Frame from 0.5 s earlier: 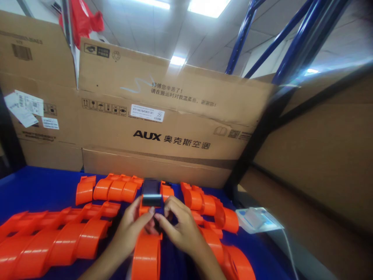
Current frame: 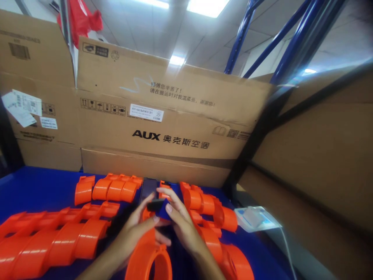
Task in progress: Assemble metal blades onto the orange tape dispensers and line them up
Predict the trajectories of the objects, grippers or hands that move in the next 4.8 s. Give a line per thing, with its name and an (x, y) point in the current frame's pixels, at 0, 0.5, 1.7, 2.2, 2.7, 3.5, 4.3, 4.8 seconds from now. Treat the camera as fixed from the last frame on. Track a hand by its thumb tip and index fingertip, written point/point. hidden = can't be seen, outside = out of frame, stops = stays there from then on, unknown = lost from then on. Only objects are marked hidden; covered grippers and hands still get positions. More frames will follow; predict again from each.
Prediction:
orange tape dispenser: (150, 250) (145, 249) (146, 254) (145, 241) (160, 228) (156, 217) (149, 205) (147, 207)
small blue plastic clip: (163, 208) (156, 207) (147, 209) (143, 203) (145, 203) (142, 206) hidden hidden
blue plastic cover: hidden hidden (173, 219) (159, 212) (164, 198) (165, 206) (155, 214) (154, 211)
left hand: (159, 212)/(155, 194) (157, 211)/(159, 197) (147, 204)/(156, 202) (143, 202)/(150, 194) (145, 204)/(143, 189) (141, 206)/(138, 186) (142, 201)/(133, 188) (134, 199)/(133, 187)
right hand: (167, 202)/(160, 191) (159, 207)/(162, 201) (178, 200)/(182, 202) (160, 207)/(162, 205) (167, 207)/(167, 195) (162, 214)/(163, 192) (154, 221)/(157, 193) (154, 222)/(160, 191)

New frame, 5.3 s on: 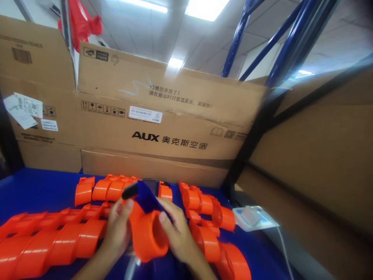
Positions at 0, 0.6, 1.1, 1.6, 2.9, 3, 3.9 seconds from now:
orange tape dispenser: (146, 227) (176, 184) (185, 189) (181, 194) (179, 197) (179, 197) hidden
orange tape dispenser: (206, 240) (206, 240) (206, 240) (206, 240) (203, 243) (203, 243) (161, 226)
blue plastic cover: (150, 199) (164, 181) hidden hidden hidden hidden hidden
left hand: (133, 198)/(134, 192) (125, 189)/(135, 185) (126, 190)/(135, 185) (127, 191)/(136, 189) (135, 197)/(142, 197) (137, 198)/(143, 198) (149, 204)/(151, 197)
right hand: (161, 217)/(153, 202) (183, 191)/(192, 180) (183, 186)/(192, 182) (179, 192)/(186, 185) (197, 221)/(205, 218) (200, 230)/(204, 224) (164, 211)/(169, 208)

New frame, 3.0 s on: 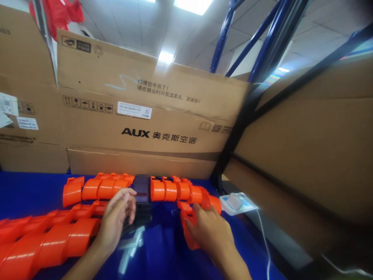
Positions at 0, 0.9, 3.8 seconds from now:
orange tape dispenser: (190, 228) (143, 213) (127, 223)
left hand: (128, 193)/(135, 193) (141, 198)/(143, 192) (138, 192)/(138, 211)
right hand: (190, 218)/(194, 212) (155, 203)/(160, 200) (163, 189)/(163, 187)

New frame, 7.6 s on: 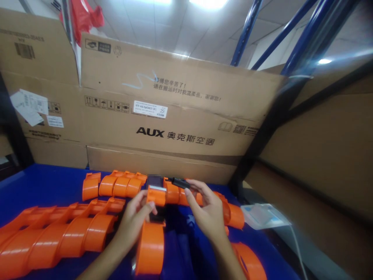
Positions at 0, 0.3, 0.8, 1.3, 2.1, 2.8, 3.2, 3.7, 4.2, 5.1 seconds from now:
orange tape dispenser: (152, 233) (155, 237) (154, 239) (153, 235) (150, 240) (150, 238) (150, 241) (149, 240) (150, 241) (154, 242)
black blade guard: (181, 184) (166, 194) (162, 197) (156, 194) (158, 196) (157, 195) (157, 196) (157, 196) (158, 197) (159, 200)
left hand: (154, 199)/(154, 200) (157, 203)/(157, 193) (158, 204)/(157, 194) (157, 201)/(156, 196) (158, 204)/(158, 202) (157, 201)/(157, 201) (157, 202)/(157, 203) (157, 202)/(157, 202) (158, 202)/(159, 200) (161, 204)/(160, 201)
right hand: (187, 189)/(186, 182) (175, 198)/(173, 193) (171, 200)/(168, 194) (172, 198)/(168, 183) (179, 218)/(181, 215) (185, 212)/(187, 213) (183, 221)/(186, 221) (180, 225)/(187, 222) (178, 200)/(178, 203) (175, 197)/(181, 205)

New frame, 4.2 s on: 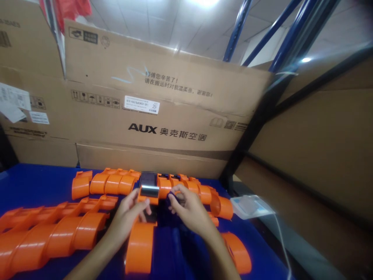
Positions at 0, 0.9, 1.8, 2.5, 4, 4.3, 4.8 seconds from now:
orange tape dispenser: (142, 235) (146, 236) (144, 232) (144, 233) (144, 243) (142, 243) (140, 240)
small blue plastic clip: (173, 198) (170, 197) (161, 197) (159, 201) (154, 201) (153, 202) (146, 197)
left hand: (150, 197)/(151, 195) (153, 199)/(152, 196) (150, 197)/(150, 192) (151, 199)/(151, 195) (159, 207)/(160, 189) (158, 208)/(159, 191) (148, 197)/(150, 190)
right hand: (170, 194)/(170, 197) (166, 192)/(172, 199) (158, 199)/(164, 207) (156, 201)/(165, 210) (157, 200)/(158, 195) (159, 200)/(157, 190) (166, 215)/(164, 208)

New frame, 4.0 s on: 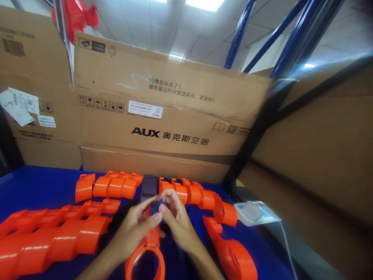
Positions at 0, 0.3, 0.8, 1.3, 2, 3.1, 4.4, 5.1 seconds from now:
orange tape dispenser: (147, 249) (146, 249) (143, 246) (150, 246) (152, 244) (165, 222) (155, 199) (152, 204)
small blue plastic clip: (157, 206) (156, 207) (149, 202) (147, 203) (148, 205) (146, 201) hidden hidden
blue plastic cover: hidden hidden hidden (182, 217) (166, 204) (167, 201) (159, 210) (158, 207)
left hand: (162, 212)/(163, 194) (161, 213)/(162, 196) (151, 202)/(153, 195) (149, 203)/(156, 193) (149, 204)/(153, 194) (148, 200)/(144, 187) (149, 204)/(141, 190) (142, 201)/(139, 187)
right hand: (160, 205)/(161, 199) (162, 205)/(161, 195) (169, 221)/(167, 213) (179, 214)/(174, 211) (167, 197)/(166, 200) (166, 206)/(167, 193) (160, 217)/(161, 194) (159, 218)/(162, 190)

